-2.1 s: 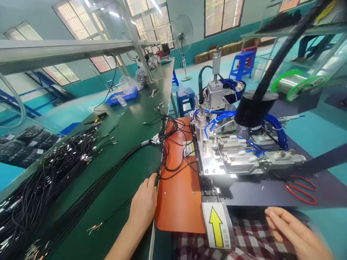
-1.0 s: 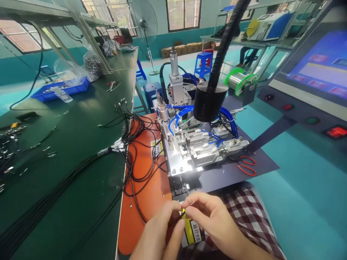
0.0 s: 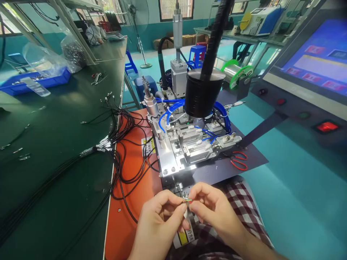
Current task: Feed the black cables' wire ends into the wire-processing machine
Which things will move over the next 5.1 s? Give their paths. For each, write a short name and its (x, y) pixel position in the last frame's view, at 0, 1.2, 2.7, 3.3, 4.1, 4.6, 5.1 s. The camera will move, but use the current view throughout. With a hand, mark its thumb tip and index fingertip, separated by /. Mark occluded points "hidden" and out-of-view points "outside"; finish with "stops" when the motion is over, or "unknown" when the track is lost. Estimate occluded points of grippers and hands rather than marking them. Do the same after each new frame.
black cable with stripped wire ends: (124, 199) (121, 190) (127, 193) stops
left hand: (191, 205)/(186, 210) (183, 196)/(182, 202) (181, 192)/(179, 200) (187, 197)/(182, 204) (184, 195)/(181, 203) stops
right hand: (187, 202)/(191, 203) (181, 195)/(186, 200) (178, 197)/(183, 201) (184, 198)/(186, 203) (180, 197)/(185, 201) stops

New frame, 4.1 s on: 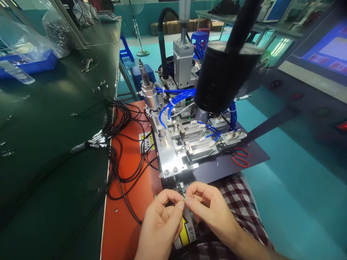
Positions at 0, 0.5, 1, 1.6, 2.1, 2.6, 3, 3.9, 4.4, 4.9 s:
right hand: (182, 199)/(187, 203) (183, 198)/(187, 204) (183, 199)/(187, 205) (183, 201)/(187, 205) (187, 210)/(188, 215) (189, 201)/(191, 209) (186, 202)/(192, 210) (187, 199)/(190, 208) (187, 199)/(189, 206) (186, 195)/(191, 204)

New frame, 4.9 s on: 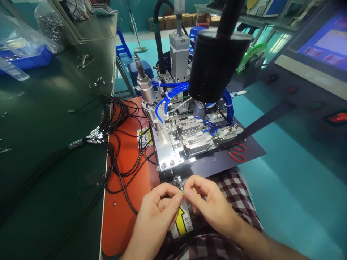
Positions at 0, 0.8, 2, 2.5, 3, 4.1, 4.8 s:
left hand: (186, 193)/(182, 199) (165, 191)/(177, 180) stops
right hand: (182, 187)/(187, 196) (180, 173)/(186, 181) (183, 174)/(186, 181) stops

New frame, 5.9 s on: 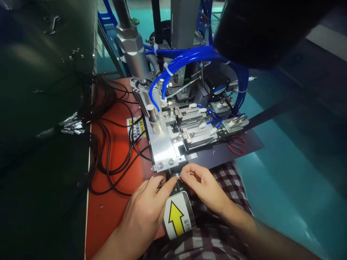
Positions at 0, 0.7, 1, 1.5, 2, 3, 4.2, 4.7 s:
left hand: (163, 191)/(177, 178) (163, 190)/(176, 179) (161, 190)/(176, 179) (164, 190)/(176, 178) (163, 191)/(176, 179) (160, 200)/(176, 181) (165, 192)/(177, 179) (166, 192)/(177, 180)

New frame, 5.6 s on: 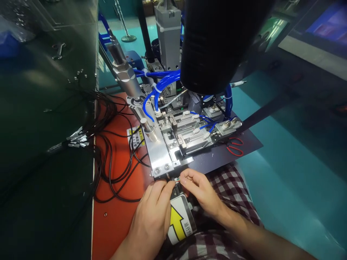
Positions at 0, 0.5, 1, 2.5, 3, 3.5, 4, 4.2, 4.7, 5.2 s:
black cable with stripped wire ends: (114, 194) (115, 193) (115, 192) (117, 189) (117, 191) (110, 198) (113, 194) (114, 182) hidden hidden
left hand: (166, 196)/(175, 183) (165, 196)/(176, 183) (165, 198)/(175, 183) (162, 199)/(174, 183) (163, 197)/(174, 181) (135, 219)/(146, 193) (134, 220)/(145, 192) (132, 200)/(142, 176) (87, 212)/(88, 203) (82, 217)/(100, 205)
right hand: (179, 177)/(183, 185) (180, 172)/(182, 184) (180, 179)/(181, 180) (178, 178)/(184, 184) (177, 177)/(184, 183) (176, 179)/(183, 183) (193, 176)/(191, 180) (200, 180)/(201, 186) (219, 186)/(218, 191) (203, 213)/(210, 222)

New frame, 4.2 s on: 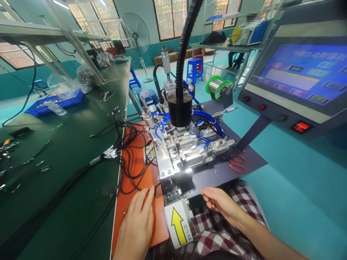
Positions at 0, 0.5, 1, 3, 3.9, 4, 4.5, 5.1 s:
black cable with stripped wire ends: hidden (116, 190) (115, 190) (134, 202) (135, 197) (136, 197) (135, 202) (134, 201)
left hand: (145, 202)/(154, 183) (116, 204)/(116, 199) (114, 206)/(124, 202) (184, 221)/(186, 214) (185, 210)/(190, 198) (186, 212)/(189, 199) (188, 211)/(184, 200) (188, 211)/(188, 217)
right hand: (202, 191)/(204, 198) (218, 196)/(219, 203) (195, 206)/(203, 217) (186, 218)/(187, 215) (190, 195)/(194, 202) (191, 195)/(195, 202) (190, 196)/(191, 201) (190, 192)/(191, 200)

